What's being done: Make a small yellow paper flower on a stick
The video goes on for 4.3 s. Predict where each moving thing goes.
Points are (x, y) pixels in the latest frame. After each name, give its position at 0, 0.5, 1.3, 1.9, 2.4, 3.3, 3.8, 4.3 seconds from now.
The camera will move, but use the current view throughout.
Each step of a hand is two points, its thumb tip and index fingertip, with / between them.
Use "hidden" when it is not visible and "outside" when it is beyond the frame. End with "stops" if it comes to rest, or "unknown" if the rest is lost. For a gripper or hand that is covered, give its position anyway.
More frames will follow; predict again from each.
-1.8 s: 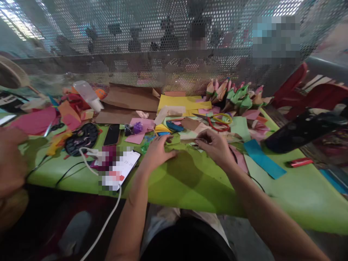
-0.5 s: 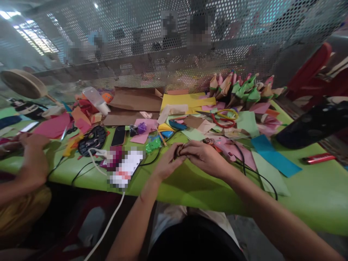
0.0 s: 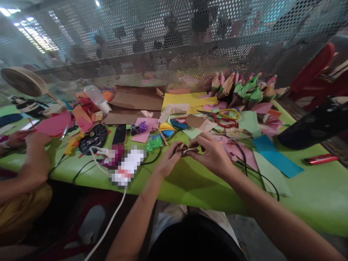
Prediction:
right hand: (188, 150)/(189, 150) (189, 148)/(183, 149) (186, 152)/(175, 149) (188, 155)/(177, 151) (187, 154)/(176, 149) (184, 157)/(176, 146) (181, 160)/(175, 147) (183, 158)/(177, 152)

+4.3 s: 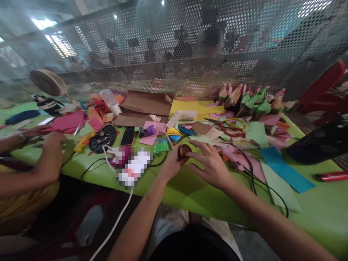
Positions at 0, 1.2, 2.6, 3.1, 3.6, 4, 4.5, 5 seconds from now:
brown paper cone: (184, 152) (184, 151) (193, 156) (185, 151) (184, 151) (185, 150) (185, 148) (189, 150)
left hand: (189, 157)/(187, 151) (189, 154)/(187, 148) (191, 163)/(192, 158) (190, 154)/(187, 148) (190, 157)/(188, 149) (190, 156)/(188, 145) (193, 153)/(188, 146) (192, 157)/(192, 148)
right hand: (190, 162)/(184, 156) (188, 163)/(183, 152) (194, 157)/(192, 161) (195, 153)/(188, 151) (189, 158)/(185, 155) (190, 156)/(186, 149) (195, 153)/(189, 145) (192, 155)/(189, 151)

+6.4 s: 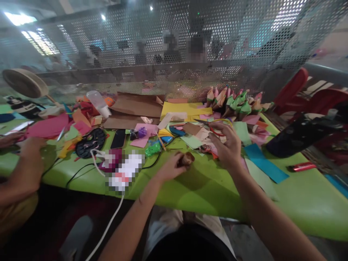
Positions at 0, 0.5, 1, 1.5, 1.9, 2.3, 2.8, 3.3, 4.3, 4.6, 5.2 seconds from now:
brown paper cone: (186, 159) (184, 159) (182, 161) (182, 161) (177, 161) stops
folded yellow paper piece: (164, 133) (164, 133) (161, 134) (169, 127) (175, 138) (174, 145) (173, 149) (172, 150) (172, 148) (173, 151) (185, 138)
left hand: (190, 168)/(189, 158) (188, 166)/(187, 154) (186, 167)/(184, 157) (188, 164)/(185, 154) (174, 148)/(172, 139) (170, 149)/(171, 140) (171, 147)/(175, 145) (170, 146)/(171, 142) (172, 147)/(171, 147) (174, 149)/(172, 148) (183, 154)/(176, 143)
right hand: (210, 134)/(209, 127) (184, 143)/(181, 137) (165, 135)/(167, 133) (171, 125)/(171, 125) (175, 139)/(177, 139) (180, 148)/(174, 133) (175, 147)/(177, 149) (173, 148)/(176, 147) (178, 149)/(175, 148) (179, 153)/(174, 149) (184, 143)/(183, 141)

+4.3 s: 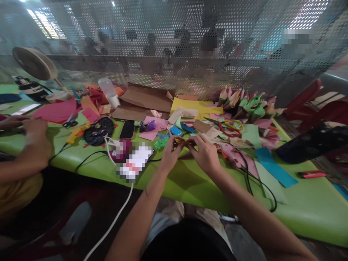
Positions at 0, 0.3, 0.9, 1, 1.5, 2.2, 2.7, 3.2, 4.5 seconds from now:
brown paper cone: (188, 156) (188, 156) (188, 156) (191, 155) (193, 149) (196, 153) (195, 151) stops
folded yellow paper piece: (184, 142) (185, 145) (199, 134) (205, 131) (208, 143) (206, 146) (202, 144) (203, 144) (198, 147)
left hand: (184, 141)/(183, 142) (186, 144)/(183, 143) (194, 150)/(187, 139) (198, 161)/(192, 147) (196, 154)/(197, 145) (200, 157)/(200, 148) (201, 154)/(199, 146) (198, 154)/(198, 147) (200, 154)/(195, 148)
right hand: (190, 144)/(187, 143) (190, 148)/(185, 144) (196, 139)/(195, 137) (200, 137)/(202, 136) (202, 148)/(206, 146) (200, 148)/(203, 149) (200, 147)/(198, 150) (203, 144)/(203, 149) (197, 146)/(199, 152)

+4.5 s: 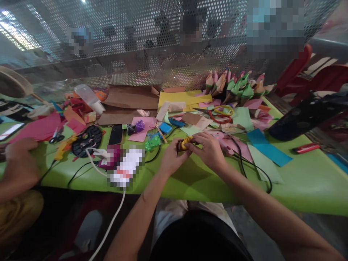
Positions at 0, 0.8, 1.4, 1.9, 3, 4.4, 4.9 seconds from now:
left hand: (191, 149)/(185, 144) (185, 150)/(186, 143) (184, 148)/(185, 143) (185, 147)/(186, 143) (188, 154)/(191, 146) (186, 155)/(191, 145) (189, 149)/(190, 148)
right hand: (185, 142)/(188, 148) (190, 143)/(186, 145) (188, 145)/(185, 147) (186, 147)/(184, 150) (188, 149)/(187, 151) (193, 150)/(189, 154) (191, 151)/(191, 157)

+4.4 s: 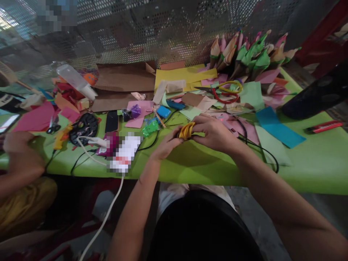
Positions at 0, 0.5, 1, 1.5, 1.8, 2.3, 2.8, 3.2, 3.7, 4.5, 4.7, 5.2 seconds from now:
brown paper cone: (182, 136) (184, 137) (183, 137) (183, 136) (182, 137) (179, 136) (183, 136) (180, 137) (179, 136) (176, 132) (176, 134) (179, 134)
folded yellow paper piece: (186, 131) (185, 132) (183, 132) (181, 131) (180, 132) (178, 132) (179, 134) (179, 133) (176, 130) (172, 125) (173, 127) (175, 129)
left hand: (184, 140)/(190, 129) (187, 134)/(189, 133) (184, 135)/(187, 132) (183, 134)/(185, 130) (180, 134)/(184, 130) (179, 135)/(181, 131) (182, 137)/(183, 132) (180, 134)/(181, 130) (175, 132)/(177, 129) (171, 128)/(172, 128) (173, 129)/(173, 128) (175, 130)/(175, 129)
right hand: (193, 134)/(188, 139) (190, 136)/(189, 142) (189, 134)/(186, 140) (187, 135)/(184, 139) (187, 135)/(185, 139) (188, 132)/(187, 131) (187, 132)/(185, 134) (187, 131)/(183, 131) (183, 137)/(179, 137) (183, 133)/(179, 133) (180, 134)/(176, 134) (180, 135)/(180, 136)

